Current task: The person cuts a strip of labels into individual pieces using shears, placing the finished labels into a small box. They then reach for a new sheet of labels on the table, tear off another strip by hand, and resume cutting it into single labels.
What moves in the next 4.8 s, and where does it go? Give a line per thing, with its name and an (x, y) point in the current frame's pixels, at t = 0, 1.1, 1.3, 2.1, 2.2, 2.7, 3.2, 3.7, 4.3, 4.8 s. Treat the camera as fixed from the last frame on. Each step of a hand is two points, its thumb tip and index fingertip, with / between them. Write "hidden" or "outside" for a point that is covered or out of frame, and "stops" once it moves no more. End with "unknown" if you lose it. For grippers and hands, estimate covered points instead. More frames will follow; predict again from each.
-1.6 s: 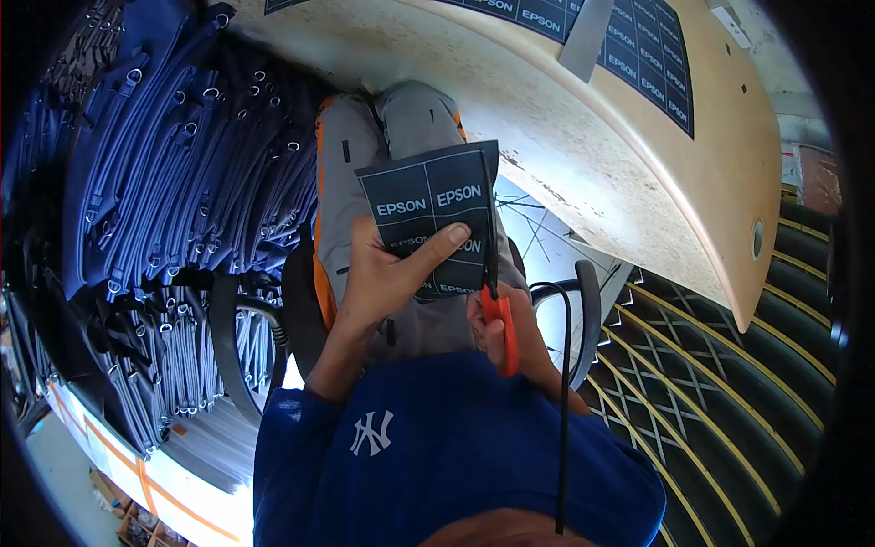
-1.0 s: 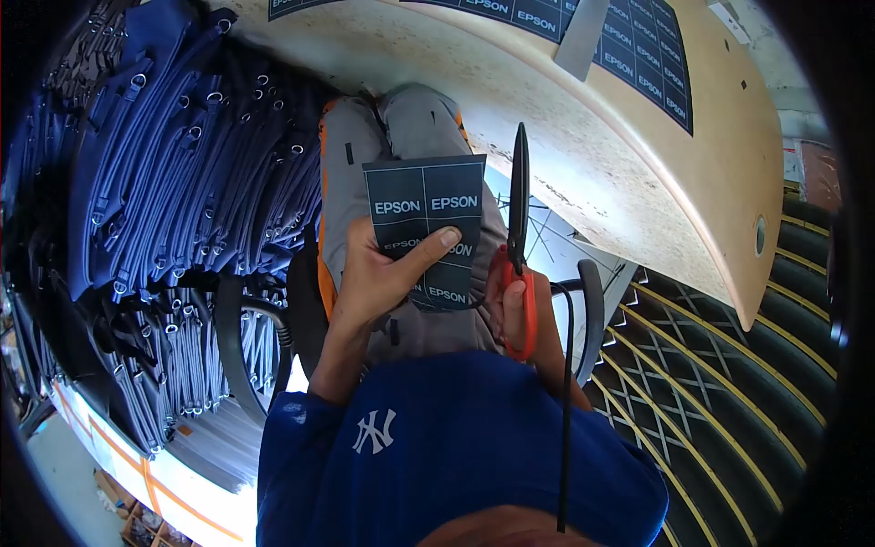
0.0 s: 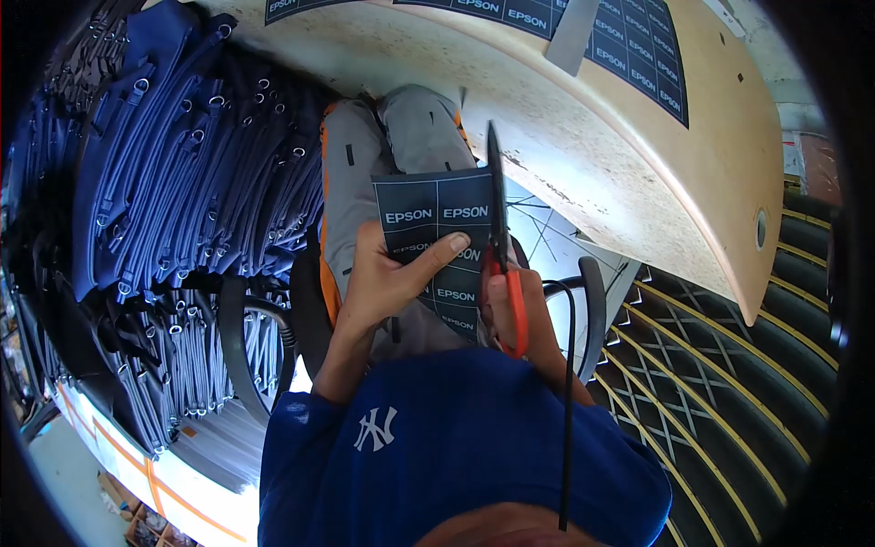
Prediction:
orange-handled shears: (500, 253) (499, 181) (526, 220) (505, 321) (502, 315) (501, 311) (497, 301) stops
black EPSON label strip: (440, 239) (435, 203) (414, 191) (421, 193) stops
left hand: (463, 238)/(467, 225) (441, 286)/(442, 284) (443, 256)/(449, 268) (437, 235)/(431, 249) (440, 238)/(431, 251) (441, 234)/(435, 245) (451, 239)/(448, 244) stops
right hand: (482, 277)/(481, 296) (470, 207)/(483, 211) (507, 237)/(501, 244) (498, 343)/(502, 346) (496, 334)/(494, 340) (495, 334)/(494, 338) (494, 319)/(488, 329) (500, 315)/(490, 327) (496, 311)/(489, 329) (492, 305)/(503, 338)

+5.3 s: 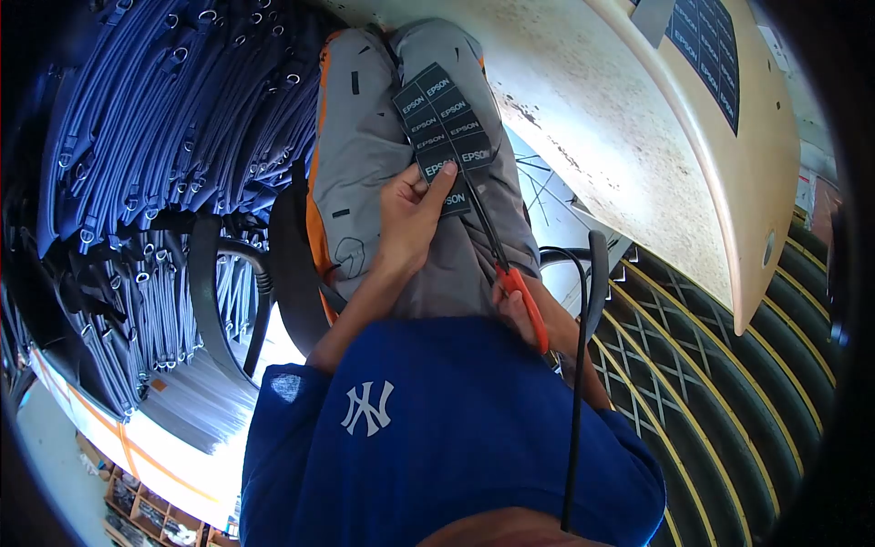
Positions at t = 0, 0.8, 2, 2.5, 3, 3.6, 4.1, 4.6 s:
black EPSON label strip: (442, 137) (452, 151) (449, 163) (452, 165) (452, 165) (449, 162) (466, 186) (466, 185)
left hand: (450, 169)/(457, 163) (468, 177)/(473, 167) (456, 169)/(466, 166) (459, 169)/(468, 167) (457, 168)/(467, 164) (438, 146)/(449, 148) (461, 164)/(471, 161) (462, 160)/(473, 162)
right hand: (504, 292)/(501, 301) (504, 271)/(496, 297) (502, 274)/(494, 297) (504, 273)/(492, 294) (498, 261)/(501, 303) (484, 279)/(492, 299) (496, 278)/(486, 291) (496, 262)/(500, 305)

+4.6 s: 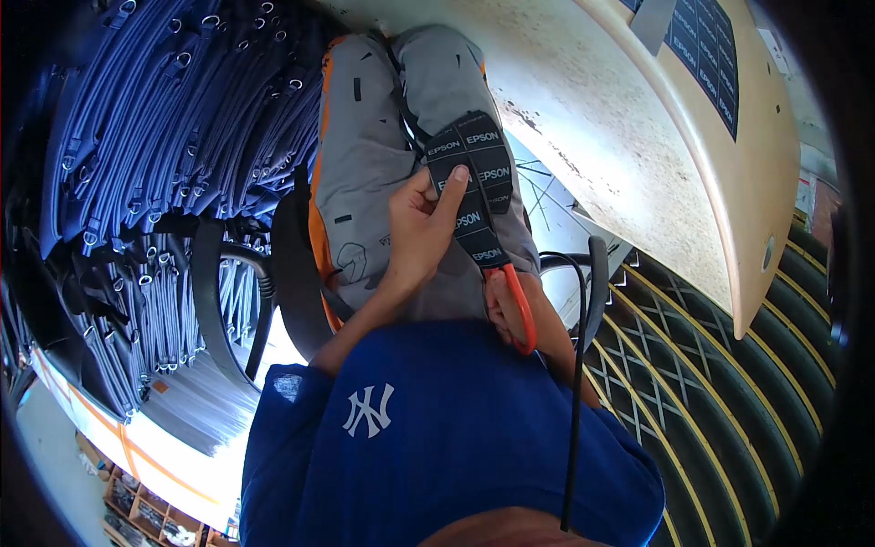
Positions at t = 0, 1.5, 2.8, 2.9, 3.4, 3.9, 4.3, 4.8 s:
orange-handled shears: (500, 271) (491, 263) stops
black EPSON label strip: (466, 191) (450, 172) (451, 165) (447, 167) (464, 185) (460, 185) (456, 202) (455, 201)
left hand: (462, 167)/(474, 168) (441, 140)/(458, 145) (424, 138)/(444, 140) (429, 131)/(446, 132) (465, 159)/(474, 155) (450, 149)/(464, 152) (449, 153)/(461, 164) (445, 153)/(460, 160)
right hand: (496, 268)/(500, 310) (482, 285)/(491, 307) (479, 285)/(493, 309) (480, 287)/(491, 305) (499, 299)/(480, 295) (492, 280)/(488, 303) (484, 295)/(472, 294) (501, 314)/(476, 293)

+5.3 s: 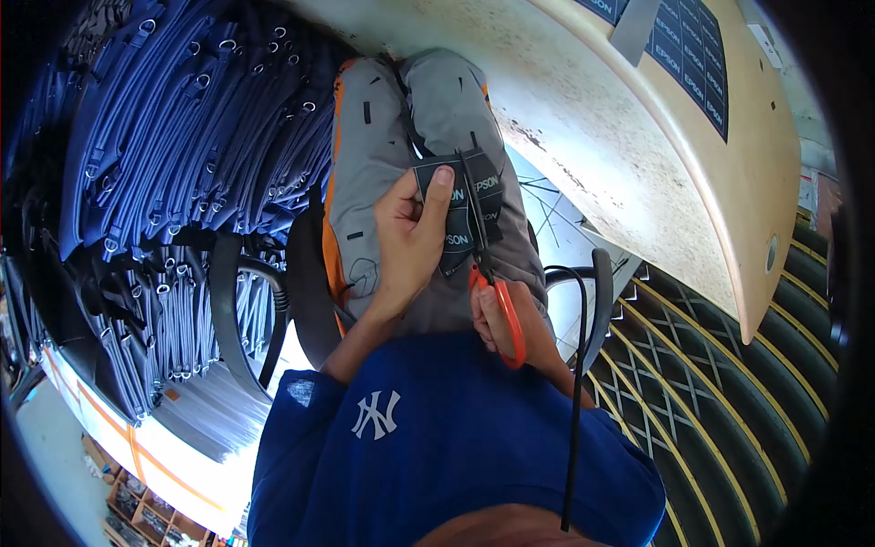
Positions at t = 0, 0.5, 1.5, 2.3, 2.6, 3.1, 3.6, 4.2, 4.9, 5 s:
orange-handled shears: (485, 271) (472, 268) (469, 273) (481, 277) (481, 276) (481, 276) (480, 275) (479, 277) (507, 241) (512, 223)
black EPSON label strip: (453, 219) (432, 223) (362, 240) (383, 243) (384, 253) (383, 250) (383, 250) (384, 246) (396, 256) (410, 262)
left hand: (445, 171)/(460, 180) (417, 170)/(435, 182) (384, 209)/(350, 238) (413, 211)/(369, 235) (418, 221)/(378, 244) (414, 215)/(372, 235) (416, 214)/(368, 236) (410, 213)/(367, 233) (420, 230)/(383, 251) (439, 242)/(404, 259)
right hand: (475, 288)/(484, 321) (465, 282)/(479, 320) (493, 346)/(461, 297) (502, 348)/(471, 301) (498, 336)/(478, 308) (499, 340)/(481, 312) (493, 326)/(482, 318) (481, 309)/(487, 331) (512, 284)/(473, 276) (469, 259)/(465, 254)

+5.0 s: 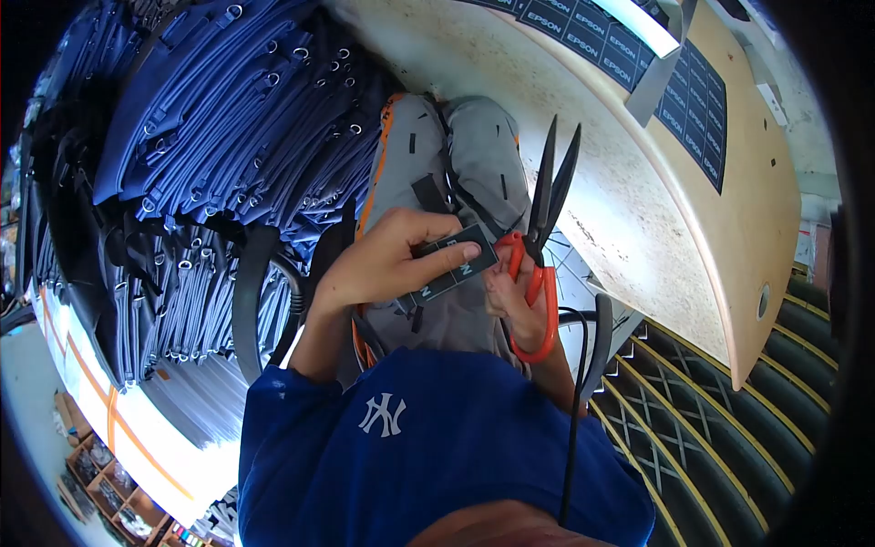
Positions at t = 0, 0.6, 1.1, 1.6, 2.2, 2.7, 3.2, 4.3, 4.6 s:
orange-handled shears: (533, 246) (535, 223) (527, 295) (512, 309) (510, 308) (513, 308) (513, 309) (544, 305) (565, 298)
black EPSON label strip: (446, 267) (455, 272) (428, 253) (437, 275) (435, 275) (437, 273) (438, 273) (609, 69) (597, 20)
left hand: (473, 252)/(440, 265) (456, 275)/(477, 253) (433, 260)/(457, 196) (441, 288)/(479, 232) (437, 296)/(477, 236) (440, 291)/(481, 233) (444, 288)/(482, 235) (669, 51)/(687, 9) outside
right hand: (496, 270)/(490, 269) (493, 256)/(502, 254) (519, 354)/(514, 305) (507, 340)/(510, 326) (505, 339)/(518, 331) (508, 341)/(520, 333) (506, 340)/(521, 341) (538, 333)/(536, 343) (565, 329)/(540, 335)

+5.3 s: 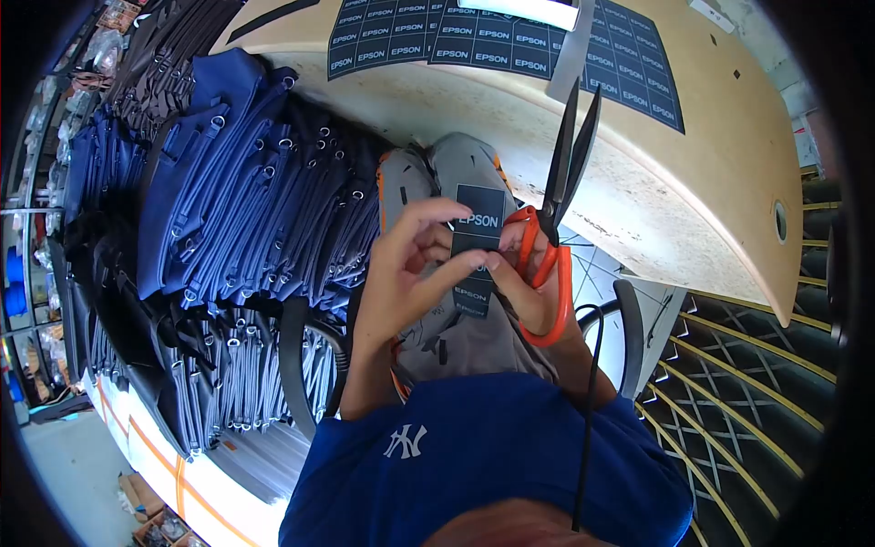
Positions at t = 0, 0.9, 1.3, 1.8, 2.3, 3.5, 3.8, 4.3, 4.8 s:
orange-handled shears: (548, 226) (531, 317) (527, 325) (528, 326) (543, 309) (515, 216) (528, 275) (520, 318) (518, 322)
black EPSON label strip: (474, 250) (433, 301) (436, 311) (430, 307) (486, 69) (435, 261) (408, 266) (419, 299) (430, 304)
left hand: (476, 261)/(462, 215) (434, 319)/(456, 251) (439, 328)/(470, 266) (433, 324)/(463, 263) (493, 36)/outside (442, 270)/(436, 223) (418, 274)/(413, 210) (423, 313)/(444, 251) (437, 321)/(462, 258)
right hand: (488, 258)/(498, 245) (536, 379)/(547, 332) (526, 365)/(531, 342) (522, 358)/(551, 352) (538, 339)/(549, 345) (461, 270)/(478, 249) (502, 335)/(516, 270) (533, 384)/(526, 338) (519, 354)/(525, 343)

